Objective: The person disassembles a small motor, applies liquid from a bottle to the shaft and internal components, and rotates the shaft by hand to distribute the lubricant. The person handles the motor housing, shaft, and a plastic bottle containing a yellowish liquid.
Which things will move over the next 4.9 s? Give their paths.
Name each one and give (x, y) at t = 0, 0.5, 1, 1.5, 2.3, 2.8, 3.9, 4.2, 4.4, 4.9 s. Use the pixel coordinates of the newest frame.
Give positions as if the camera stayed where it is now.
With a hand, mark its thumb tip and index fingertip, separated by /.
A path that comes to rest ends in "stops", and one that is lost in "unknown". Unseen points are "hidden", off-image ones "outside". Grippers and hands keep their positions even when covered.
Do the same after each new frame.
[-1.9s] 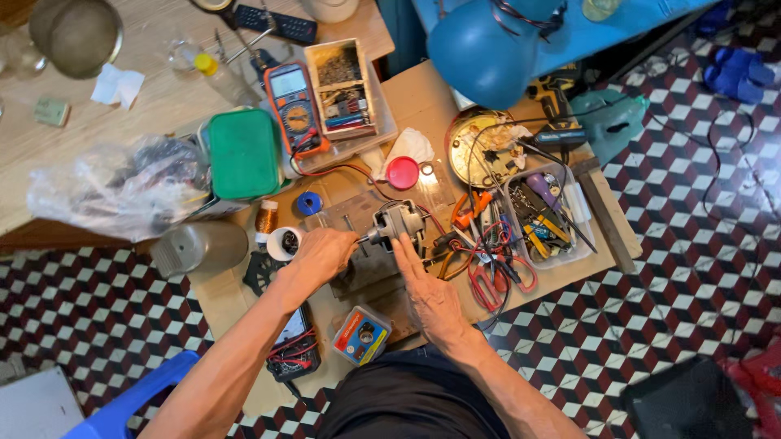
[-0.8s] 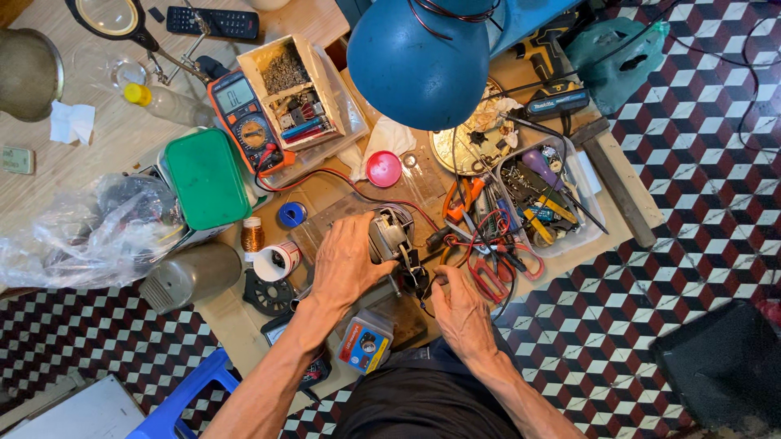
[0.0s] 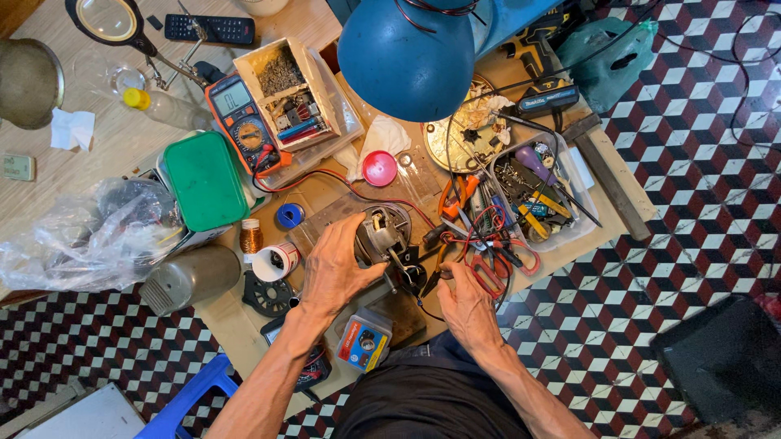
small metal electric motor: (378, 237) (363, 224) (366, 232) (359, 231) (363, 215) (361, 220) (363, 224) (362, 226) (363, 229) (370, 229)
black power cord with switch: (439, 276) (432, 267) (438, 271) (439, 275) (442, 274) (440, 291) (441, 297) (442, 299) (445, 304) (452, 311)
left hand: (383, 266)/(361, 213) (369, 251)/(346, 205) (364, 261)/(347, 214) (363, 258)/(334, 216) (325, 246)/(322, 246) (329, 252)/(316, 246) (327, 251)/(325, 247) (332, 255)/(320, 244) (371, 258)/(341, 209) (379, 254)/(350, 210)
right hand: (443, 282)/(448, 264) (429, 274)/(433, 258) (435, 279)/(438, 261) (432, 284)/(437, 269) (434, 283)/(439, 264) (433, 302)/(439, 281) (433, 306)/(439, 286) (435, 309)/(441, 289) (436, 313)/(443, 294) (445, 321)/(451, 301)

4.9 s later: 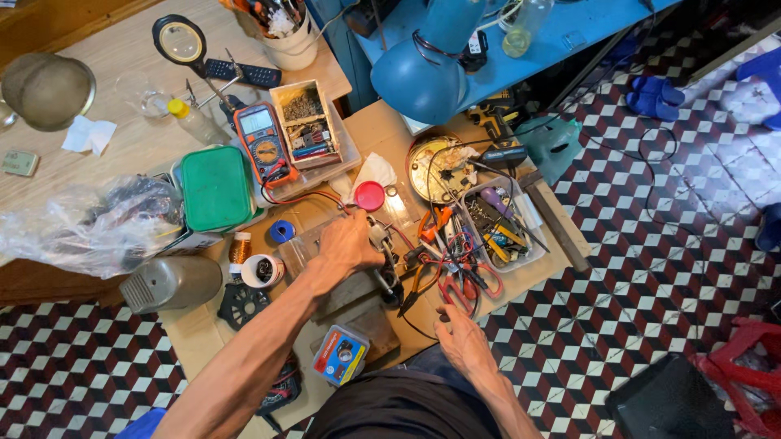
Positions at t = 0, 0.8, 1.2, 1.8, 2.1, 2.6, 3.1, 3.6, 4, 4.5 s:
small metal electric motor: (376, 237) (379, 296) (385, 291) (402, 260) (400, 258) (401, 258) (383, 268) (360, 289) (377, 280) (385, 285)
black power cord with switch: (443, 316) hidden hidden hidden hidden hidden (453, 289) stops
red lead with alligator clip: (404, 238) hidden hidden (420, 227) (408, 224) (407, 226) (415, 230) stops
left hand: (382, 258)/(359, 220) (368, 284)/(377, 282) (374, 281)/(381, 279) (389, 252)/(389, 252) (381, 258)/(385, 252) (385, 264)/(387, 249) (360, 276)/(369, 254) (325, 310)/(340, 277) (344, 298)/(361, 273) (352, 303)/(368, 277)
right hand: (437, 324)/(441, 309) (429, 306)/(427, 290) (421, 291)/(419, 279) (438, 232)/(434, 221) (450, 206)/(442, 212) (423, 226)/(409, 231) (432, 229)/(427, 234) (509, 205)/(508, 206) (509, 222)/(510, 213) (505, 222)/(505, 210)

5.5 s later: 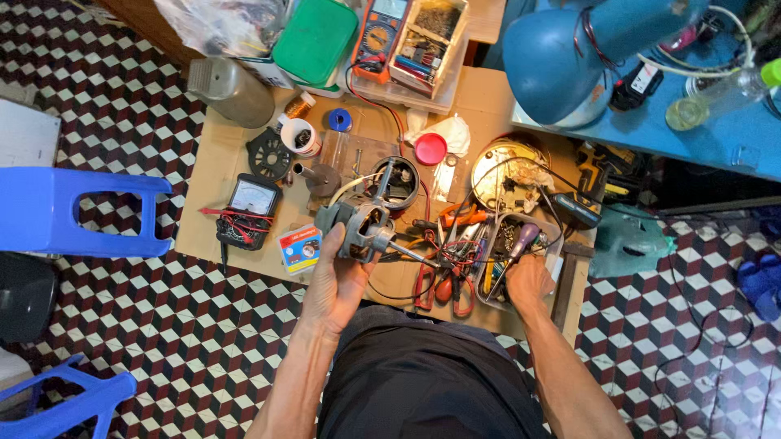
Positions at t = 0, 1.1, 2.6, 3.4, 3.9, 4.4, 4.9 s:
small metal electric motor: (358, 228) (383, 211) (380, 235) (385, 241) (387, 239) (401, 240) (417, 252)
knife with dark handle: hidden (534, 249) (526, 241) (504, 239) (510, 237) (534, 228) (488, 234)
left hand: (340, 233)/(342, 216) (379, 213)/(377, 204) (372, 235)/(377, 230) (374, 243)/(384, 232) (376, 245)/(384, 223) (368, 226)/(410, 224) (392, 226)/(432, 232)
right hand: (512, 260)/(520, 261) (501, 277)/(496, 279) (500, 255)/(494, 243) (477, 255)/(471, 249) (484, 254)/(478, 249) (507, 246)/(502, 239) (495, 247)/(490, 215)

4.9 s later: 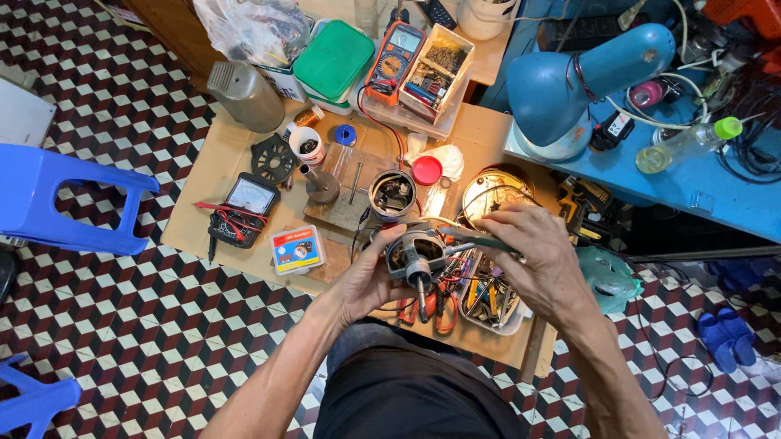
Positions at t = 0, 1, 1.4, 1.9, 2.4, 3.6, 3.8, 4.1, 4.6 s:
small metal electric motor: (415, 255) (438, 233) (424, 237) (415, 246) (413, 251) (409, 266) (412, 266) (411, 267) (416, 273)
knife with dark handle: (482, 240) (516, 260) (487, 272) (506, 222) (488, 244) hidden hidden hidden hidden
left hand: (396, 227)/(429, 239) (408, 241)/(445, 216) (421, 236)/(429, 237) (414, 239)/(426, 242) (421, 251)/(424, 249) (407, 267)/(411, 262) (410, 266)/(415, 263) (406, 265)/(412, 262) (408, 279)/(410, 242)
right hand: (487, 253)/(485, 223) (507, 261)/(509, 274) (483, 269)/(463, 275) (496, 236)/(498, 245) (499, 242)/(500, 244) (490, 252)/(485, 270) (490, 244)/(498, 282) (485, 261)/(482, 262) (515, 234)/(497, 275)

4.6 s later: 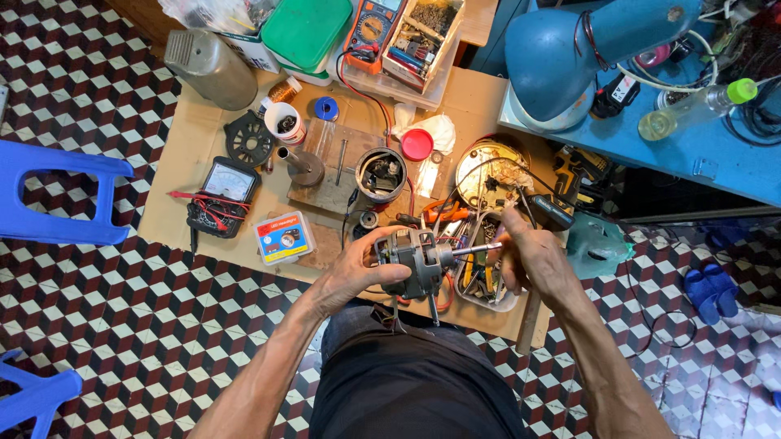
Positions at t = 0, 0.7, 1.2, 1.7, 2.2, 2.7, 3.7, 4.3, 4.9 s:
small metal electric motor: (411, 262) (415, 265) (411, 263) (402, 270) (399, 269) (399, 267) (428, 190) (438, 185) (445, 189)
left hand: (404, 273)/(404, 229) (410, 279)/(411, 231) (405, 275)/(405, 231) (389, 275)/(397, 236) (386, 272)/(396, 238) (384, 258)/(400, 254) (423, 204)/(438, 156) (435, 202)/(443, 153) (438, 205)/(445, 156)
right hand: (514, 215)/(496, 257) (501, 229)/(501, 266) (517, 230)/(503, 254) (486, 251)/(497, 281) (503, 234)/(505, 273) (479, 256)/(472, 264) (503, 203)/(497, 200) (508, 190)/(502, 206) (514, 188)/(503, 210)

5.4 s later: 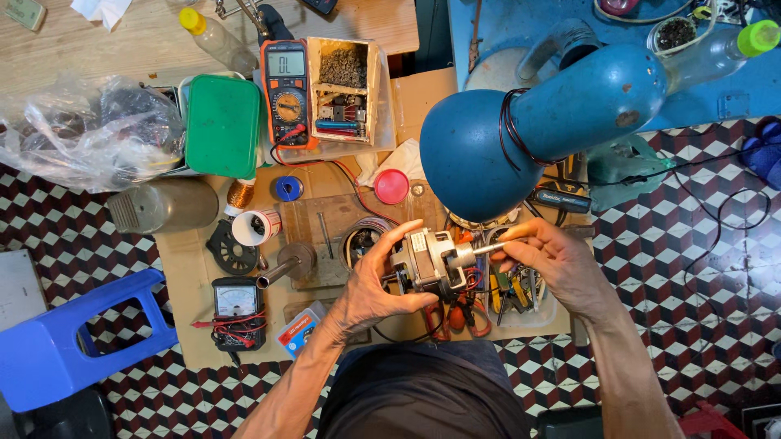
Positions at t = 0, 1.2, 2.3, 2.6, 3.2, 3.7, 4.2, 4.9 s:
small metal electric motor: (430, 261) (465, 257) (399, 270) (400, 247) (384, 217) (377, 244) (384, 246) (398, 250)
plastic oil bottle with green cap: (708, 59) (708, 59) (708, 59) (708, 59) (708, 59) (689, 58) (672, 61) (546, 257)
left hand: (432, 303)/(422, 224) (483, 295)/(438, 200) (383, 265)/(392, 252) (362, 250)/(388, 235) (345, 216)/(399, 213) (343, 229)/(397, 231) (348, 234)/(395, 238) (364, 234)/(416, 243)
right hand: (512, 247)/(503, 246) (526, 254)/(520, 245) (496, 276)/(490, 265) (694, 112)/(681, 110) (717, 107)/(623, 87) (722, 63)/(649, 41) (714, 35)/(648, 19) (563, 263)/(560, 231)

